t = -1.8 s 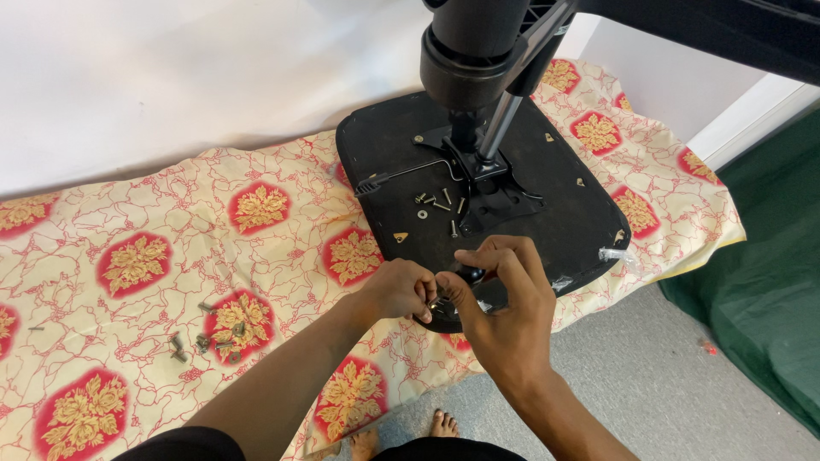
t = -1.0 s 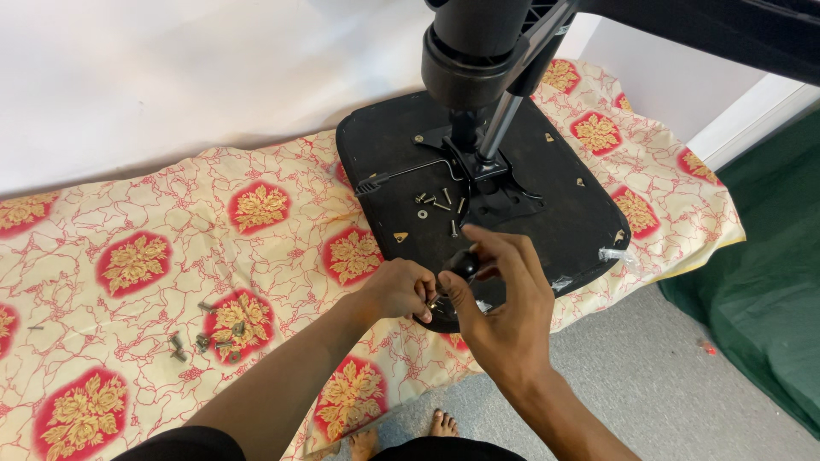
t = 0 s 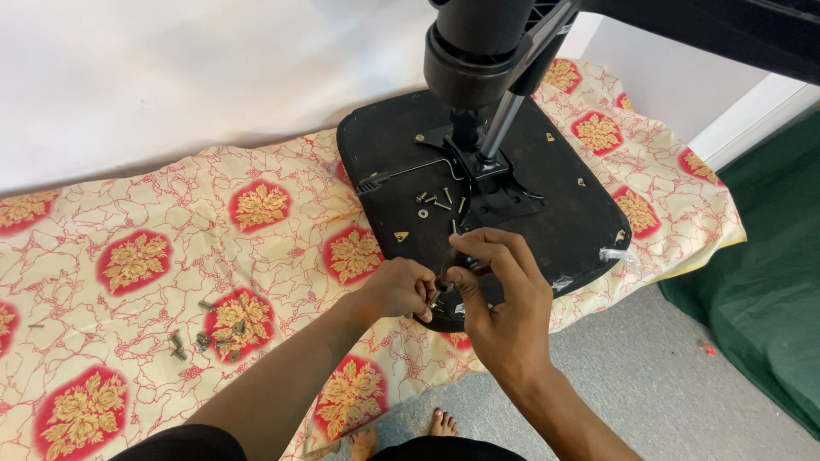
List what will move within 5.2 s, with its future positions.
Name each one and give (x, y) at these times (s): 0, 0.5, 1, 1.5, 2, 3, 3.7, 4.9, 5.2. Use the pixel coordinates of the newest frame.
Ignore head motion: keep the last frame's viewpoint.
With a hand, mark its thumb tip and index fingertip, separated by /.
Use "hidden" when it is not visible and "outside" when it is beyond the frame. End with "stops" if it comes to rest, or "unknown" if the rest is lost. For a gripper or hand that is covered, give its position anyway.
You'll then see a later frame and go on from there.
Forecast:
right hand: (451, 267)/(458, 241) (437, 274)/(458, 246) (444, 270)/(464, 238) (443, 266)/(458, 236) (438, 270)/(460, 241) (451, 264)/(454, 232) (443, 280)/(446, 248) (453, 266)/(457, 230) (431, 275)/(451, 236)

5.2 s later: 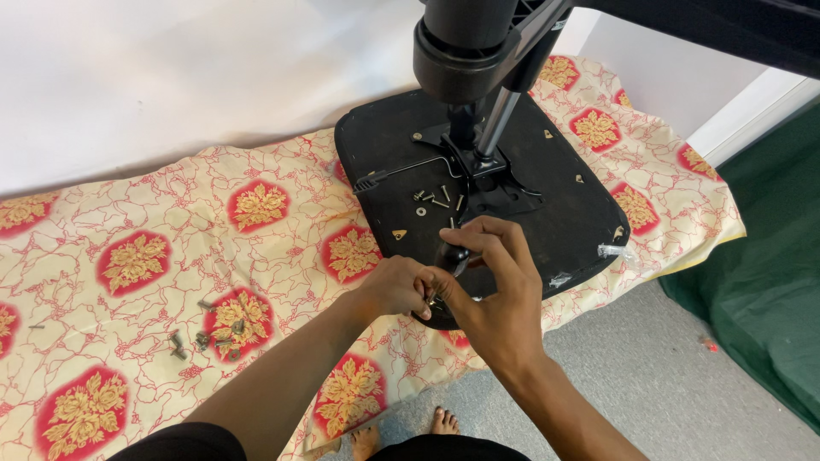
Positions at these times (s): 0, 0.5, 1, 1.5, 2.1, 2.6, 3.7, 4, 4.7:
right hand: (427, 272)/(448, 233) (447, 258)/(449, 225) (451, 264)/(463, 225) (437, 263)/(458, 235) (431, 269)/(455, 234) (449, 259)/(457, 227) (433, 262)/(452, 239) (451, 254)/(457, 223) (451, 248)/(464, 216)

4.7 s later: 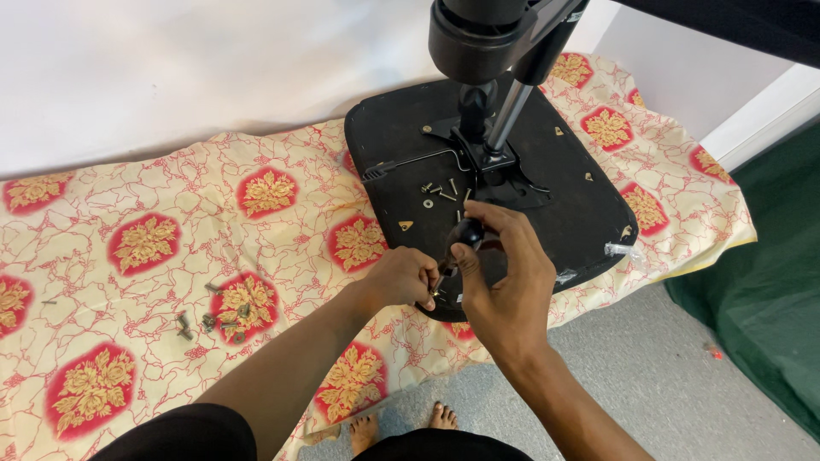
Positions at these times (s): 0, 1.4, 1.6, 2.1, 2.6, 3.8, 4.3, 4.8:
right hand: (456, 241)/(470, 209) (458, 241)/(460, 214) (438, 250)/(451, 227) (458, 242)/(458, 216) (451, 249)/(460, 214) (438, 260)/(452, 236) (445, 258)/(449, 234) (458, 246)/(457, 215)

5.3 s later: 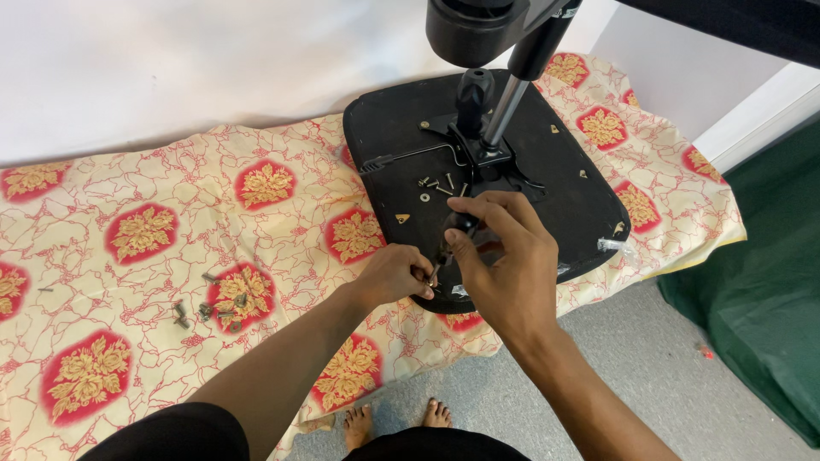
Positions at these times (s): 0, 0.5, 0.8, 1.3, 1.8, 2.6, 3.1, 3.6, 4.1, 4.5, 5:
left hand: (429, 299)/(431, 282) (434, 300)/(433, 283) (437, 300)/(428, 286) (440, 300)/(436, 282) (440, 293)/(434, 279) (446, 295)/(420, 282) (441, 290)/(422, 279) (436, 286)/(426, 275) (441, 290)/(431, 274) stops
right hand: (450, 235)/(455, 204) (452, 228)/(450, 212) (443, 231)/(446, 203) (452, 226)/(452, 194) (450, 223)/(455, 185) (435, 232)/(444, 202) (437, 230)/(439, 200) (445, 222)/(444, 189) (449, 222)/(452, 187) (435, 225)/(436, 200) (435, 225)/(438, 199)

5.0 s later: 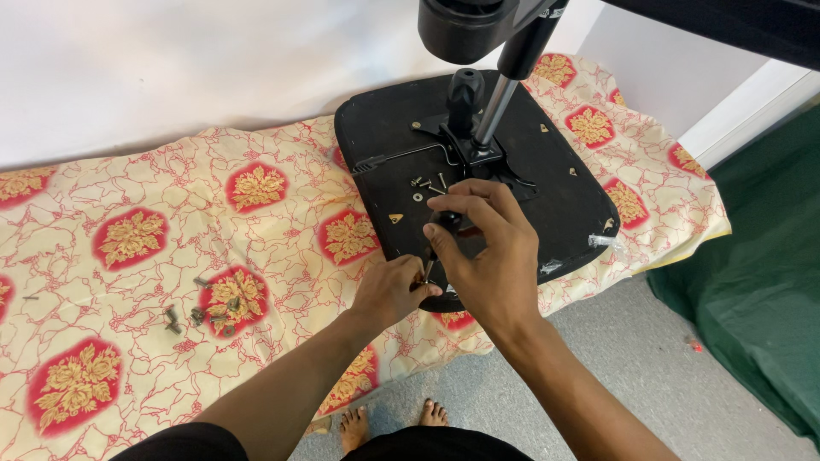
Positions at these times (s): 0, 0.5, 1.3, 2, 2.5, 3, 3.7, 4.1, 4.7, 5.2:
black-handled screwdriver: (437, 236) (439, 233) (441, 231) (436, 228) (443, 229) (472, 231) (469, 244) (449, 240) (442, 240) (436, 240)
left hand: (440, 294)/(416, 279) (440, 293)/(417, 282) (435, 292)/(417, 283) (443, 287)/(418, 279) (437, 290)/(418, 280) (437, 289)/(417, 269) (427, 285)/(428, 278) (435, 285)/(417, 279) (426, 285)/(421, 277) (419, 281)/(416, 268)
right hand: (431, 226)/(434, 200) (430, 222)/(435, 195) (432, 223)/(443, 196) (436, 223)/(439, 187) (448, 220)/(444, 187) (501, 206)/(522, 182) (513, 254)/(514, 247) (476, 255)/(482, 242) (462, 266)/(478, 238) (412, 276)/(431, 279)

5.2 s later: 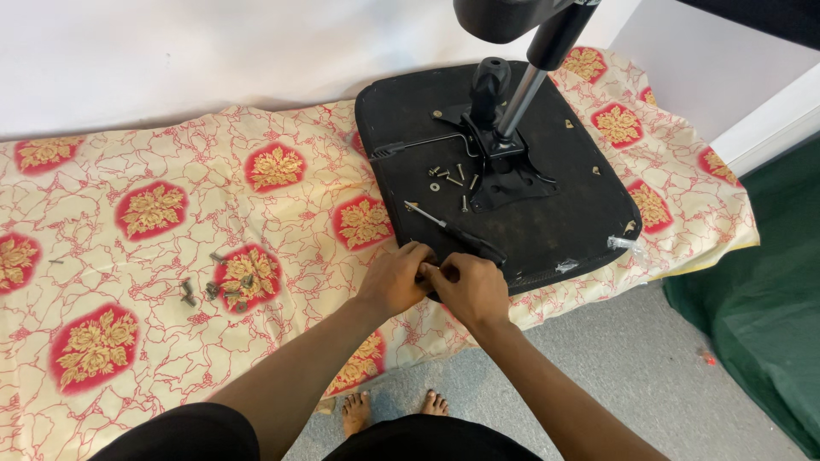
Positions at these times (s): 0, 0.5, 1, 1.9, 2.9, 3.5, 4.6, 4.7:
small metal screw: hidden hidden hidden hidden (443, 248) hidden (481, 194) (480, 191)
left hand: (432, 275)/(429, 261) (431, 287)/(428, 264) (432, 288)/(429, 261) (432, 286)/(428, 264) (438, 250)/(438, 244) (449, 239)/(440, 236) (447, 265)/(452, 254) (447, 260)/(451, 252)
right hand: (424, 269)/(444, 273) (429, 276)/(439, 272) (428, 267)/(441, 262) (436, 278)/(430, 272) (453, 254)/(453, 245) (444, 255)/(452, 253) (475, 201)/(491, 180) (484, 206)/(494, 181)

